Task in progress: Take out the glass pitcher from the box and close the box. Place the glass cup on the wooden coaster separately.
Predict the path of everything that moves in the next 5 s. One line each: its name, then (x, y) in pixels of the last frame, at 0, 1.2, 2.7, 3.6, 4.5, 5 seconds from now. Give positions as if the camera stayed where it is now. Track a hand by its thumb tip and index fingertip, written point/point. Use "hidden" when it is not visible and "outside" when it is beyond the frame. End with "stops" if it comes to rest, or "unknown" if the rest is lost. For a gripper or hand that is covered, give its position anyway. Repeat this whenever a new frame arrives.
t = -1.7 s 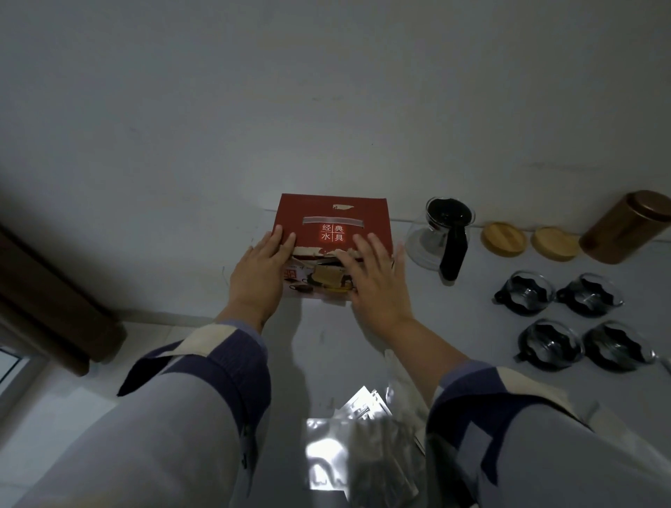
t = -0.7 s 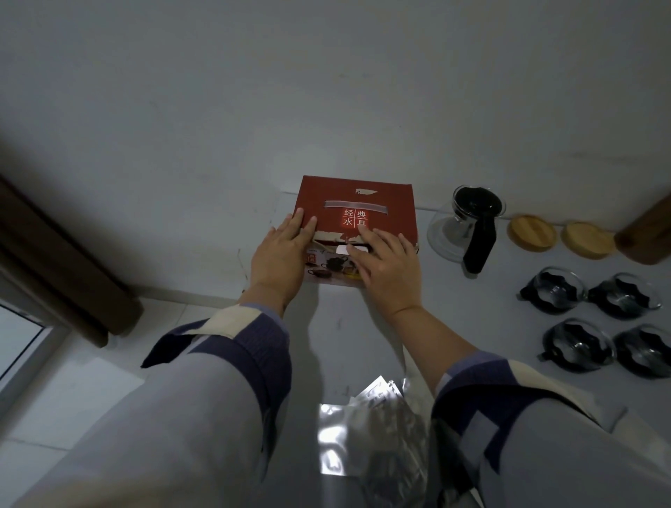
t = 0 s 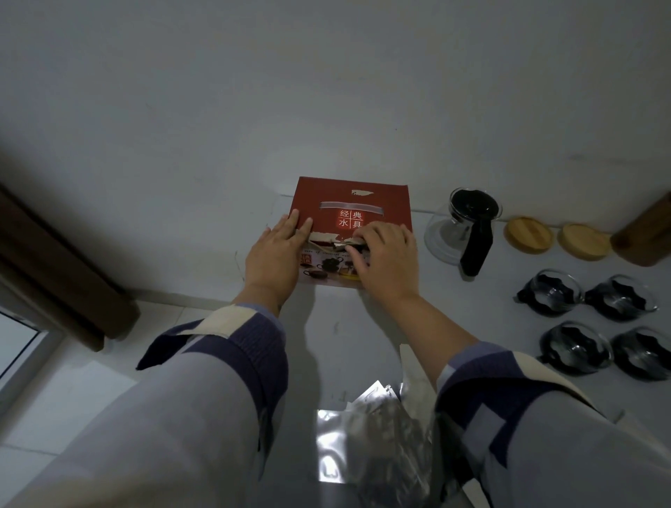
red cardboard box: (349, 228) (339, 201) stops
round wooden coaster: (528, 233) (528, 233) (534, 236) (540, 271) stops
glass cup with black handle: (576, 348) (576, 348) (576, 348) (576, 348) (575, 344) (607, 304)
left hand: (298, 242)/(306, 209) (398, 240)/(411, 215) (502, 307)/(490, 283) stops
right hand: (352, 247)/(359, 236) (473, 211)/(462, 202) (554, 252)/(560, 255) (583, 250)/(575, 251) (557, 365)/(595, 333) (589, 319)/(624, 294)

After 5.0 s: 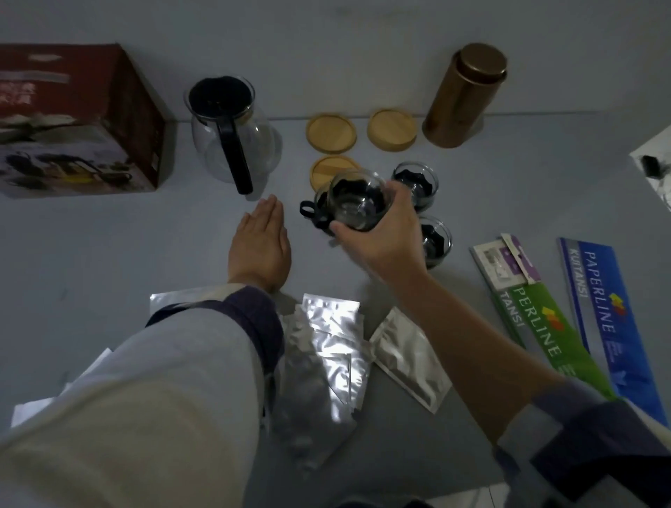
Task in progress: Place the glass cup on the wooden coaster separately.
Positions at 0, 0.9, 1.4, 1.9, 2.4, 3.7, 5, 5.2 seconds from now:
round wooden coaster: (392, 128) (392, 128) (392, 128) (392, 128) (392, 128) (394, 128) (404, 168) (418, 165)
glass cup with black handle: (358, 200) (330, 121) stops
glass cup with black handle: (326, 211) (326, 211) (326, 211) (339, 205) (338, 163) stops
left hand: (281, 227)/(275, 200) (279, 226)/(276, 200) (277, 224)/(274, 198) (280, 224)/(276, 198) (280, 224)/(278, 198) (346, 222)/(325, 196) stops
right hand: (332, 222)/(377, 184) (307, 137)/(352, 110) (313, 188)/(351, 149) (317, 219)/(362, 188) (313, 179)/(355, 151) (412, 137)/(412, 146) (429, 164)/(429, 169) (441, 185)/(449, 185)

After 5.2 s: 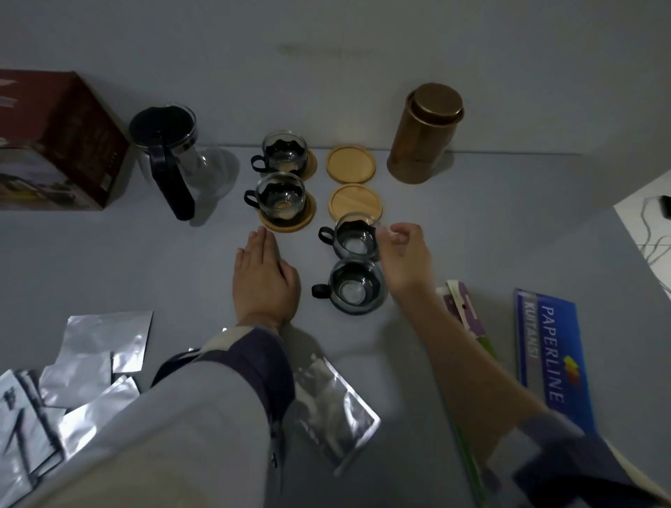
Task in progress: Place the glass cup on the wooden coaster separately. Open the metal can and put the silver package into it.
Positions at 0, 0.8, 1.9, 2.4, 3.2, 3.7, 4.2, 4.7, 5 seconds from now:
glass cup with black handle: (356, 285) (366, 260) (351, 153) stops
glass cup with black handle: (358, 237) (358, 237) (358, 237) (358, 239) (358, 196) stops
left hand: (281, 258)/(266, 229) (283, 262)/(265, 233) (284, 261)/(267, 231) (285, 261)/(267, 230) (285, 259)/(266, 229) (267, 250)/(252, 229) (396, 151)/(370, 123) (439, 154)/(411, 124) (436, 159)/(407, 124)
right hand: (376, 228)/(391, 227) (336, 282)/(382, 241) (339, 169)/(389, 147) (330, 252)/(378, 226) (334, 216)/(369, 180) (369, 171)/(402, 158) (423, 96)/(416, 77) (412, 99)/(410, 82) (418, 78)/(411, 71)

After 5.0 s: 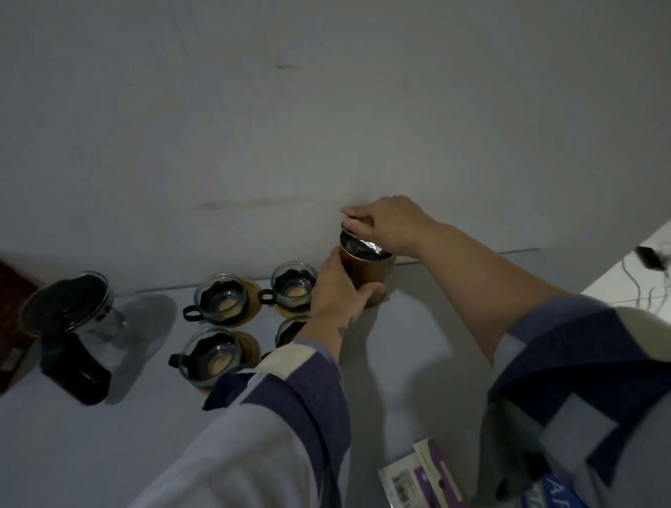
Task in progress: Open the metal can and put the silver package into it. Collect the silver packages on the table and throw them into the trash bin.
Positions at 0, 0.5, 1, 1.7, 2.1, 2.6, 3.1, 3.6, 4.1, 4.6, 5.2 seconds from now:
round bronze can lid: (367, 227) (390, 311) (372, 354) stops
left hand: (384, 286)/(350, 250) (382, 284)/(349, 252) (385, 289)/(342, 247) (196, 479)/(186, 406) outside outside outside outside outside outside outside
right hand: (346, 218)/(342, 207) (369, 315)/(386, 299) (352, 361)/(367, 337) outside/(294, 444) outside outside outside outside outside outside outside

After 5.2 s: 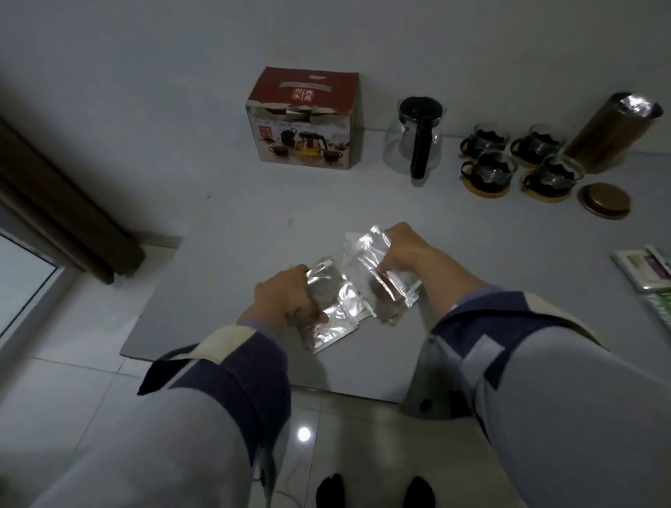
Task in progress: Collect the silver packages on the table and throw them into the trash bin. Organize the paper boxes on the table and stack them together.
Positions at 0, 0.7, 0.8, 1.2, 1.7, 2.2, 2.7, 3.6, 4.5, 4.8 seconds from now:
bunch of silver foil packets: (380, 272) (463, 282) (510, 271) outside outside outside hidden hidden hidden hidden
bunch of silver foil packets: (331, 304) (369, 277) (408, 264) outside outside hidden hidden hidden hidden hidden
green Paperline paper box: (658, 309) (658, 309) (658, 309) (658, 309) (658, 309) (658, 309) (658, 309) (658, 309) outside outside
small white and purple box: (644, 268) (644, 268) (644, 268) (644, 268) (644, 268) (644, 268) (644, 268) (644, 268) outside outside
left hand: (326, 320)/(310, 286) (367, 280)/(355, 275) (409, 268)/(394, 261) outside outside outside outside outside outside/(639, 259) outside/(636, 290)
right hand: (375, 271)/(384, 242) (469, 282)/(480, 273) (515, 269)/(523, 264) outside outside outside outside outside outside outside

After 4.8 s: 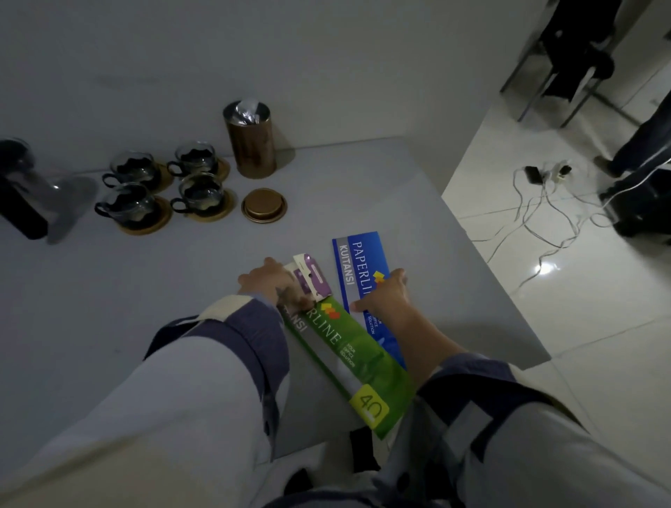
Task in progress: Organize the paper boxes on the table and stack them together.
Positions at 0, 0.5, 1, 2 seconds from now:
blue Paperline paper box: (368, 288) (381, 201) (360, 155) hidden
green Paperline paper box: (344, 354) (357, 270) (358, 218) (364, 201)
small white and purple box: (305, 278) (331, 193) (326, 156) (343, 150)
left hand: (324, 308)/(286, 289) (334, 198)/(329, 188) (328, 159)/(318, 146) (336, 153)/(326, 137)
right hand: (347, 304)/(385, 283) (376, 188)/(384, 167) (351, 157)/(348, 155) (355, 157)/(363, 150)

